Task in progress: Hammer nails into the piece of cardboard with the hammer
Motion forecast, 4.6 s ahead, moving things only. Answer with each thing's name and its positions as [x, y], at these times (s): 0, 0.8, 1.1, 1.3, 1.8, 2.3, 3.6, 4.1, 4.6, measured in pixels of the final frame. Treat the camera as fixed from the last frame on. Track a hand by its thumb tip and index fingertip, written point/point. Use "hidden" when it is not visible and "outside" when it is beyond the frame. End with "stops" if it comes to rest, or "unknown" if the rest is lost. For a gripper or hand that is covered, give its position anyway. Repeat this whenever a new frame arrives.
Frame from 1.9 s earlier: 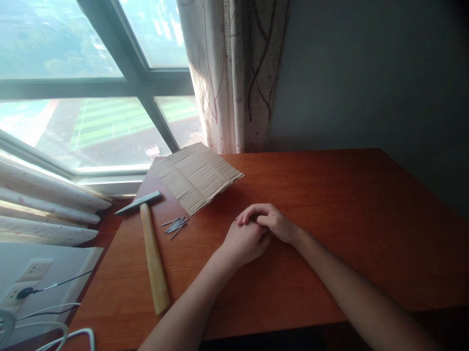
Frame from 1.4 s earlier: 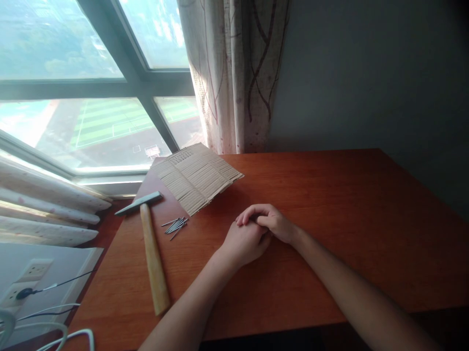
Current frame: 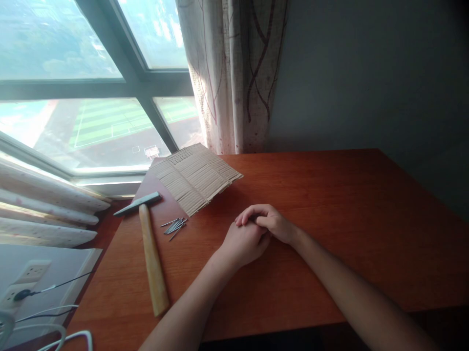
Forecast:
left hand: [265, 235]/[264, 234] [265, 235]/[264, 234] [265, 235]/[264, 233] [265, 234]/[264, 233] [265, 235]/[263, 234] [265, 235]/[263, 233] [158, 243]/[146, 244] unknown
right hand: [258, 227]/[246, 226] [258, 226]/[245, 226] [258, 227]/[246, 227] [258, 227]/[246, 227] [257, 226]/[246, 227] [258, 227]/[245, 227] [251, 221]/[243, 222] [251, 222]/[243, 224] [254, 208]/[249, 208]

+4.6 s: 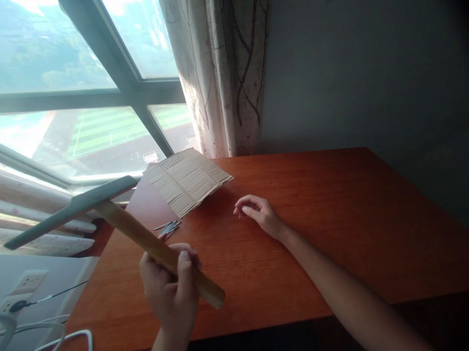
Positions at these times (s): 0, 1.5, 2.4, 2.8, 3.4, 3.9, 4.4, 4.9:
right hand: [242, 209]/[238, 209] [282, 179]/[286, 185] [281, 181]/[283, 185] [281, 182]/[282, 185] [281, 182]/[282, 184] [282, 179]/[284, 186] [297, 172]/[294, 177] [297, 172]/[293, 177]

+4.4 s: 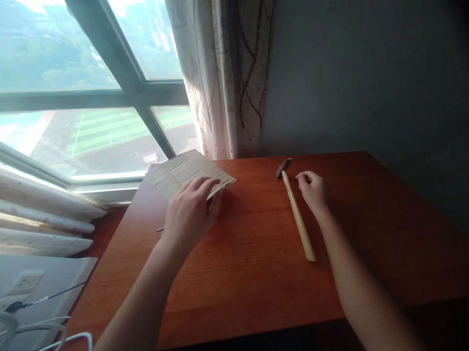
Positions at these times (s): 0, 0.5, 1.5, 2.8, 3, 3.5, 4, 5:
piece of brown cardboard: [189, 179] [192, 180] [247, 224] [251, 228] stops
left hand: [219, 194]/[221, 185] [203, 179]/[196, 172] [244, 236]/[249, 214] [165, 229]/[167, 227] [166, 230]/[168, 228] [168, 228]/[168, 226] [172, 237]/[168, 239] [174, 243]/[172, 244]
right hand: [300, 176]/[296, 180] [300, 175]/[295, 180] [289, 176]/[285, 181] [279, 183]/[271, 185] stops

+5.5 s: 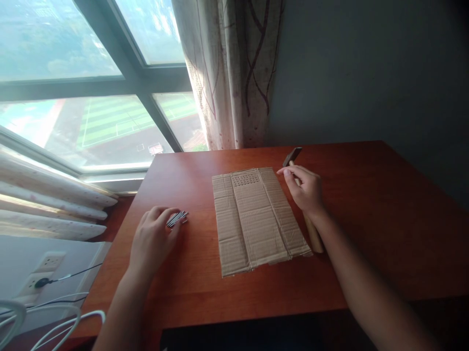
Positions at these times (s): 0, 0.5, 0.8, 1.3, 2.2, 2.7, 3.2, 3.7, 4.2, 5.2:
piece of brown cardboard: [256, 218] [256, 218] [256, 218] [256, 218] [256, 218] [256, 218] [256, 218] [253, 219] [245, 221] [246, 219]
bunch of steel nails: [177, 219] [178, 220] [177, 220] [176, 220] [180, 210] stops
left hand: [182, 219]/[180, 214] [189, 217]/[187, 214] [188, 216]/[185, 212] [182, 224]/[176, 211] [182, 213]/[183, 209] [186, 209]/[185, 200] [187, 206]/[185, 198] [230, 207]/[231, 194] [222, 207]/[222, 194] [256, 216]/[255, 195]
right hand: [287, 172]/[279, 177] [286, 172]/[279, 178] [285, 173]/[278, 178] [285, 173]/[278, 178] [285, 173]/[278, 179] [286, 173]/[279, 178] [296, 167]/[297, 173] [260, 196]/[257, 176] [252, 200]/[251, 179] [286, 176]/[293, 167]

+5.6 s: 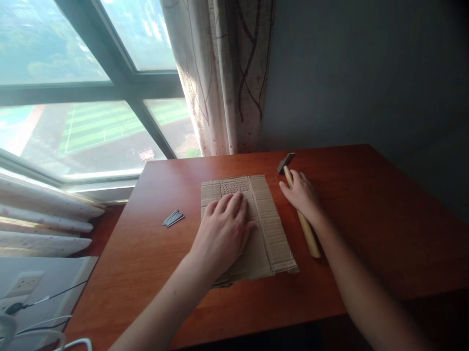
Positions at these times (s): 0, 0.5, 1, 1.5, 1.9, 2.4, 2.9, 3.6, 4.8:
wooden-handled hammer: [298, 206] [298, 205] [302, 198] [341, 171] [344, 170] [342, 169] [338, 169] [335, 168] [333, 167]
single steel nail: hidden hidden hidden hidden hidden hidden [214, 191] [249, 186] [250, 189]
left hand: [252, 221]/[248, 203] [252, 221]/[248, 203] [249, 219]/[252, 205] [184, 215]/[185, 204] [172, 224]/[172, 221] [178, 224]/[179, 224] [210, 195]/[207, 192] [246, 185]/[248, 186] [247, 188]/[250, 188]
right hand: [283, 182]/[289, 172] [282, 183]/[286, 175] [290, 169]/[290, 172] [344, 164]/[331, 167] [349, 166]/[334, 173] [346, 161]/[331, 175] [343, 161]/[328, 175] [340, 163]/[326, 175] [337, 163]/[324, 175]

